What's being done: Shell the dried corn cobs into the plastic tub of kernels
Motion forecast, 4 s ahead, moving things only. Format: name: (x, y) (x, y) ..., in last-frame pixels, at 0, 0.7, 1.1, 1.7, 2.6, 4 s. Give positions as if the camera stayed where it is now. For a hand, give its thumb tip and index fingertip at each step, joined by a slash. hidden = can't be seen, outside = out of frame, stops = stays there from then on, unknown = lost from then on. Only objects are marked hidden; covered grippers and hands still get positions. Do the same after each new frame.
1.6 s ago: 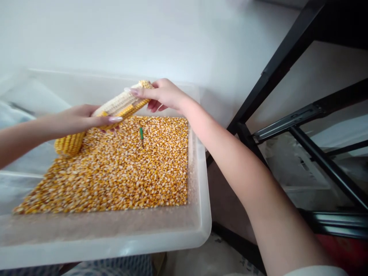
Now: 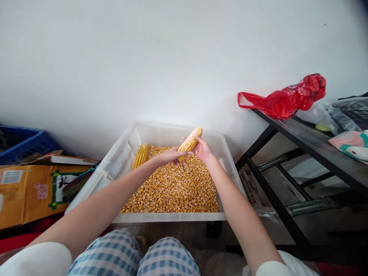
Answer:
left hand: (190, 156)/(190, 155) (188, 162)/(187, 159) (188, 160)/(187, 159) (191, 158)/(190, 157) (190, 159)/(190, 158) (192, 164)/(188, 165)
right hand: (194, 136)/(190, 137) (187, 141)/(190, 136) (186, 142)/(190, 136) (184, 144)/(190, 137) (194, 135)/(192, 136) (194, 134)/(192, 138)

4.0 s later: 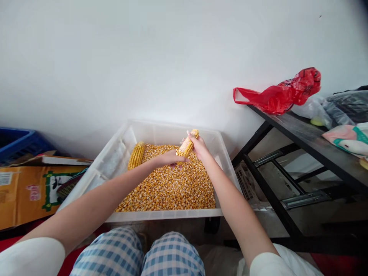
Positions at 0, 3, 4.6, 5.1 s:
partly shelled corn cob: (187, 146) (189, 151) stops
left hand: (188, 161)/(184, 162) (166, 189)/(164, 186) unknown
right hand: (189, 132)/(188, 136) (198, 132)/(190, 140) (198, 136)/(191, 141) (198, 135)/(191, 140)

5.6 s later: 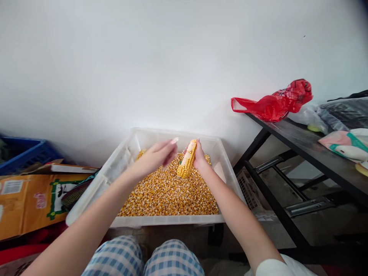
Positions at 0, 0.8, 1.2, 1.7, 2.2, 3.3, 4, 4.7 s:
partly shelled corn cob: (187, 159) (183, 162) (188, 160) (191, 157) (194, 154) (189, 151) (188, 153) (187, 154)
right hand: (200, 139)/(190, 145) (195, 141)/(185, 147) (200, 142)/(192, 146) (204, 142)/(196, 145) (207, 140)/(198, 144) (202, 136)/(195, 142) (199, 136)/(193, 142) (195, 140)/(193, 143)

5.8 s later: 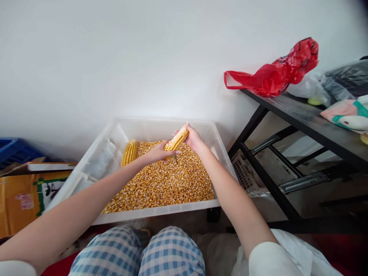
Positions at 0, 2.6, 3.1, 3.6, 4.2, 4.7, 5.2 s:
partly shelled corn cob: (177, 140) (177, 140) (177, 146) (174, 150) (168, 158) (157, 157) (150, 149)
right hand: (187, 121)/(183, 127) (184, 122)/(180, 130) (183, 131)/(183, 137) (188, 148)/(186, 145) (173, 154)/(182, 160) (158, 153)/(163, 159) (148, 146)/(153, 153)

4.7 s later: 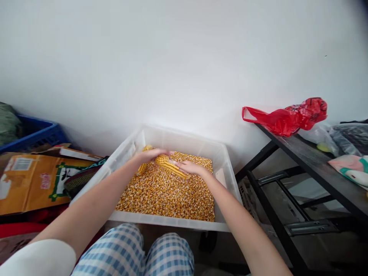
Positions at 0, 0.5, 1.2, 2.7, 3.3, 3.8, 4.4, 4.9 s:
partly shelled corn cob: (172, 166) (168, 158) (170, 161) (173, 167) stops
left hand: (165, 148)/(164, 148) (163, 139)/(163, 142) (163, 142)/(165, 144) (172, 136)/(174, 144) (171, 135)/(173, 143) (171, 136)/(173, 144) (168, 133)/(171, 141) (170, 134)/(172, 143)
right hand: (175, 164)/(175, 169) (169, 156)/(169, 162) (167, 156)/(166, 163) (173, 150)/(167, 150) (171, 152)/(166, 151) (171, 152)/(167, 149) (175, 149)/(166, 151) (170, 152)/(165, 153)

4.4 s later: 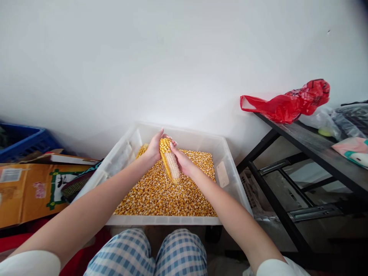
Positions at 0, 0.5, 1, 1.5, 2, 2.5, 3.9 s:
partly shelled corn cob: (170, 160) (170, 163) (167, 164) (167, 165) (166, 165) (164, 166) (167, 166)
left hand: (163, 129)/(167, 138) (166, 131)/(169, 139) (168, 131)/(171, 142) stops
right hand: (172, 145)/(163, 148) (168, 149)/(162, 150) (165, 156)/(163, 154) (164, 154)/(164, 155) (166, 151)/(164, 153) (166, 152)/(162, 153) (175, 144)/(164, 148)

